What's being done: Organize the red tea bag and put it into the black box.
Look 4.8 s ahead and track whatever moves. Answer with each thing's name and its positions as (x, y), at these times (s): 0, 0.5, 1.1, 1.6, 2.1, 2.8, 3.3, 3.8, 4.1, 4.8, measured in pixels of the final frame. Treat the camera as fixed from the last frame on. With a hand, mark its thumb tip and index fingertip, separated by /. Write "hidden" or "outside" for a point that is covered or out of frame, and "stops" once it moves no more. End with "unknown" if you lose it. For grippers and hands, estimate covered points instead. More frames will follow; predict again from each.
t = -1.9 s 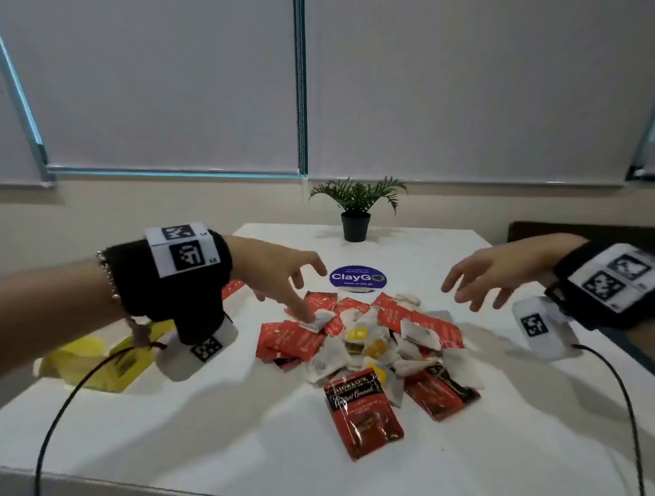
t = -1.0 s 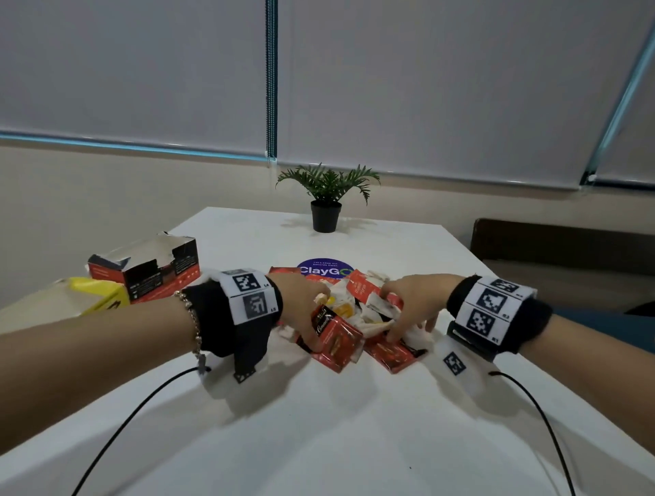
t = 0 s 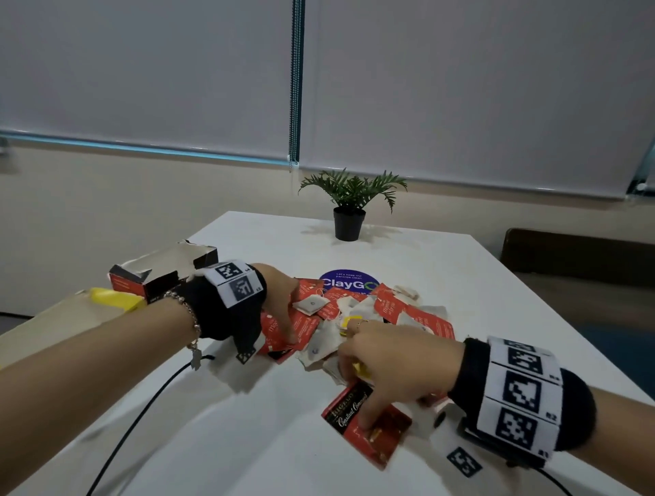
red tea packet with black label: (367, 423) (389, 447) (380, 265) (414, 249) (468, 291) hidden hidden hidden hidden hidden
bunch of red tea packets: (289, 329) (277, 311) (334, 244) (409, 238) (478, 299) (477, 294) (477, 294) (477, 294) hidden hidden
red tea packet: hidden hidden hidden hidden (393, 310) (385, 317) (358, 281) (397, 267) (460, 297) hidden
red tea packet: (430, 324) (430, 324) (430, 324) (430, 324) (430, 324) (426, 338) (427, 330) (411, 256) (458, 290) hidden
left hand: (296, 342)/(295, 304) (276, 313)/(289, 282) (351, 252)/(353, 239) (407, 209)/(423, 234) (394, 293)/(389, 262) (379, 341)/(394, 301) (352, 304)/(366, 269) (380, 291)/(391, 221) (289, 309)/(301, 264) (300, 317)/(311, 285)
right hand: (351, 423)/(347, 379) (391, 453)/(369, 397) (386, 274)/(383, 240) (413, 236)/(407, 227) (471, 292)/(479, 277) (408, 332)/(395, 303) (420, 335)/(418, 320) (412, 258)/(415, 246) (446, 297)/(455, 279) (351, 310)/(342, 291)

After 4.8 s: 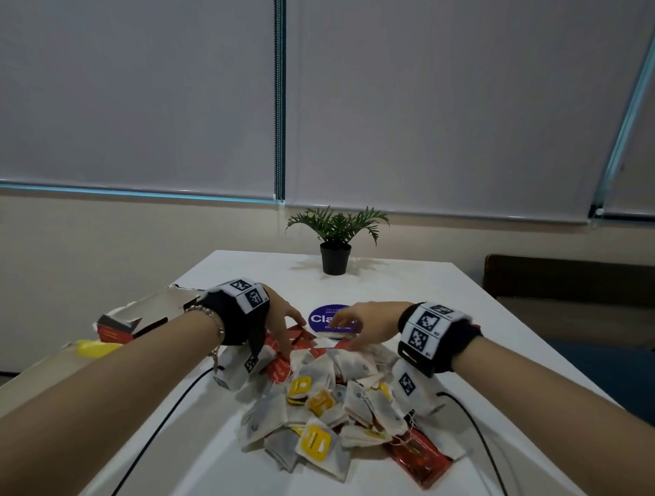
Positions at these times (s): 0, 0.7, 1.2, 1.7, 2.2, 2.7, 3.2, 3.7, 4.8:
bunch of red tea packets: (288, 346) (297, 343) (283, 316) (283, 290) (293, 301) (306, 289) (368, 290) (384, 318) (384, 318)
bunch of red tea packets: (336, 346) (353, 346) (332, 343) (342, 313) (340, 305) (381, 286) (434, 328) stops
left hand: (292, 357)/(301, 322) (302, 341)/(307, 321) (288, 309)/(285, 297) (286, 280)/(280, 271) (298, 293)/(294, 285) (311, 279)/(301, 275) (367, 283)/(364, 272) (389, 301)/(386, 267) (324, 370)/(327, 359)
right hand: (343, 346)/(332, 326) (346, 354)/(345, 343) (337, 363)/(343, 350) (338, 322)/(337, 314) (334, 298)/(338, 292) (374, 280)/(380, 270) (424, 305)/(436, 286) (432, 384)/(406, 339) outside/(406, 435)

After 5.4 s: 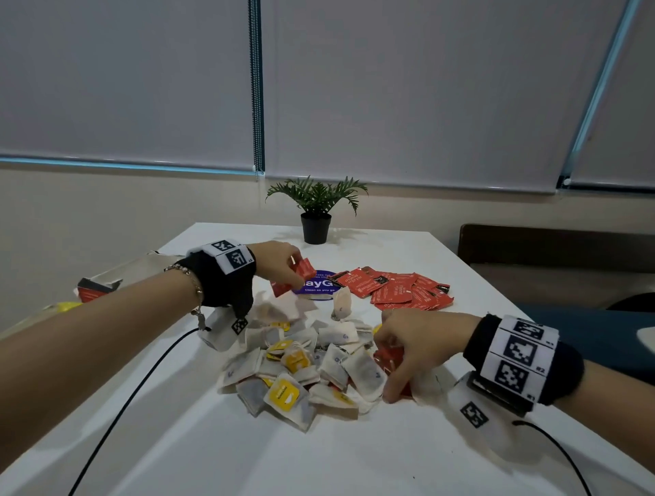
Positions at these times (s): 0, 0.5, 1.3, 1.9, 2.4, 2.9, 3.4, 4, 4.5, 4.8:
red tea packet with black label: (393, 368) (412, 310) (383, 269) (409, 299) hidden hidden hidden hidden hidden hidden
red tea packet: (293, 277) (320, 256) (358, 262) (398, 296) hidden hidden hidden hidden hidden hidden
red tea packet with black label: hidden hidden hidden hidden hidden (333, 362) (315, 360) (329, 353) (341, 309) (340, 289)
red tea packet: hidden hidden hidden hidden hidden hidden (290, 376) (284, 383) (301, 367) (298, 316)
pile of white tea bags with yellow tags: (305, 364) (305, 364) (305, 364) (305, 364) (299, 363) (302, 374) (287, 373) (299, 378) stops
left hand: (304, 284)/(299, 263) (328, 256)/(327, 261) (359, 243)/(366, 254) (342, 371)/(364, 329) (314, 317)/(319, 301) (328, 370)/(328, 335) (272, 323)/(292, 317) (278, 397)/(296, 355) (307, 357)/(301, 340) (313, 299)/(309, 289)
right hand: (380, 399)/(396, 363) (379, 311)/(396, 300) (365, 266)/(385, 264) (396, 284)/(410, 259) (343, 360)/(334, 355) (342, 366)/(339, 344) (323, 378)/(320, 343) (324, 364)/(343, 358) (347, 304)/(334, 301) (349, 282)/(342, 283)

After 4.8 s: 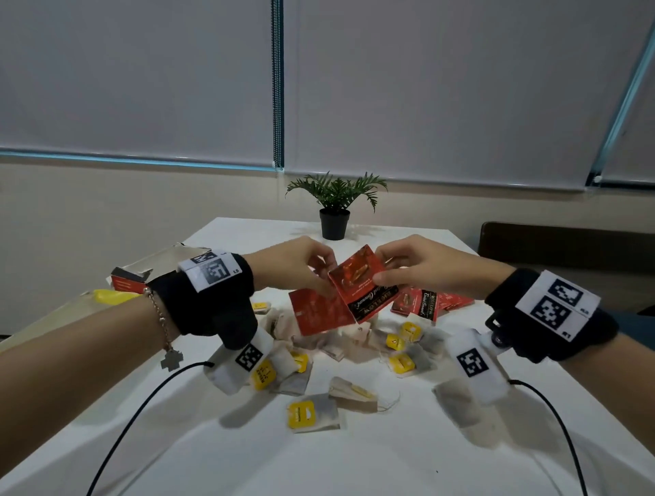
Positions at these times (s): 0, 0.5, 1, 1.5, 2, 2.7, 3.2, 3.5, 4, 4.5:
black and red tea box: (148, 270) (148, 270) (148, 270) (148, 270) (148, 270) (148, 270) (148, 270) (148, 270) (180, 275) (255, 253)
red tea packet with black label: (363, 283) (406, 250) hidden hidden hidden hidden hidden hidden hidden hidden
red tea packet: (320, 309) (413, 266) hidden hidden hidden hidden hidden hidden hidden hidden
pile of white tea bags with yellow tags: (330, 364) (330, 364) (330, 364) (324, 336) (321, 322) (307, 302) (304, 298) (293, 290) (311, 266) (311, 266)
left hand: (335, 292)/(332, 282) (343, 266)/(346, 257) (285, 347)/(312, 279) (253, 328)/(285, 313) (303, 322)/(289, 312) (284, 314)/(277, 294) (252, 321)/(246, 311) (255, 279)/(249, 260) (185, 284)/(183, 275) (256, 240)/(268, 245)
right hand: (372, 276)/(366, 277) (421, 253)/(425, 239) (440, 303)/(445, 267) (397, 389)/(383, 347) (385, 321)/(387, 305) (339, 317)/(346, 301) (341, 333)/(344, 307) (331, 298)/(332, 274) (369, 282)/(366, 270) (406, 322)/(400, 319)

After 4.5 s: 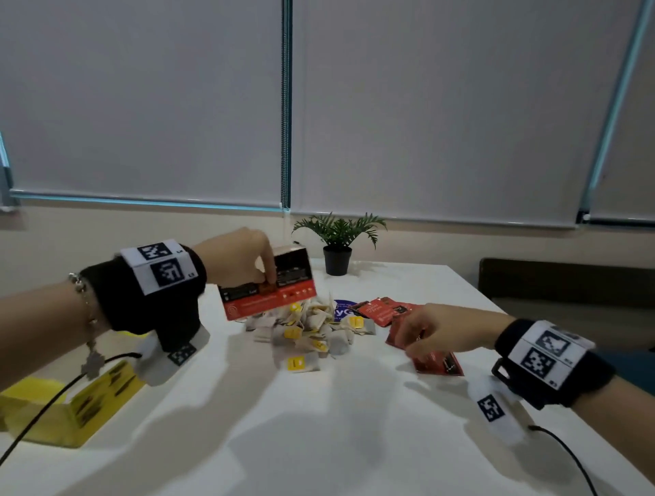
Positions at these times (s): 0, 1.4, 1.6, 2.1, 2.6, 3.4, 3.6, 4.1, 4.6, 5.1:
black and red tea box: (268, 284) (336, 354) (338, 346) (342, 351) stops
stack of red tea packets: hidden (435, 360) (431, 359) (419, 297) (375, 261) (344, 240) (358, 240) (376, 246) (365, 236) (368, 248)
red tea packet with black label: hidden hidden hidden hidden (407, 324) (386, 242) (362, 233) hidden hidden hidden
left hand: (266, 275)/(276, 279) (326, 358)/(331, 351) (328, 347)/(333, 342) (364, 326)/(370, 293) (370, 261)/(376, 246) (355, 224)/(363, 241) (355, 218)/(369, 244) (373, 229)/(360, 229) (365, 236)/(359, 216) (364, 226)/(366, 233)
right hand: (404, 351)/(399, 349) (433, 363)/(444, 341) (433, 361)/(440, 339) (432, 278)/(427, 276) (404, 252)/(402, 253) (395, 243)/(390, 235) (377, 234)/(376, 233) (392, 241)/(397, 240) (373, 230)/(370, 224) (373, 246)/(375, 231)

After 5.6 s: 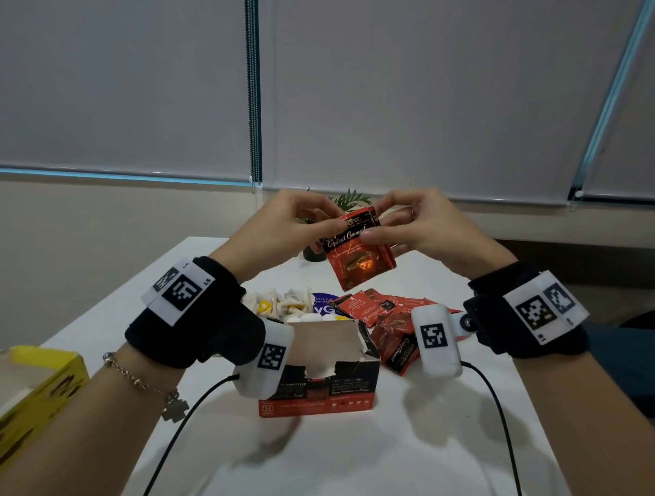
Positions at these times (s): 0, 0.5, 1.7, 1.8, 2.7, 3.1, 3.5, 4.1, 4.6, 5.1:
stack of red tea packets: (358, 248) (345, 252) (330, 246) (329, 257) (338, 265) (338, 252) (333, 239) (336, 203) (343, 198) (323, 207)
red tea packet with black label: hidden hidden (402, 345) (405, 346) (388, 251) (361, 233) hidden hidden hidden hidden
left hand: (348, 217)/(346, 222) (334, 226)/(326, 236) (319, 233)/(331, 238) (324, 240)/(329, 247) (336, 246)/(334, 236) (332, 239)/(326, 216) (332, 216)/(329, 210) (316, 191)/(319, 189) (315, 183)/(332, 178) (314, 161)/(316, 155)
right hand: (362, 232)/(366, 215) (355, 250)/(350, 241) (413, 335)/(416, 326) (419, 317)/(424, 305) (394, 261)/(383, 239) (363, 216)/(353, 219) (355, 194)/(342, 207) (345, 209)/(330, 203) (352, 202)/(342, 191) (331, 215)/(315, 215)

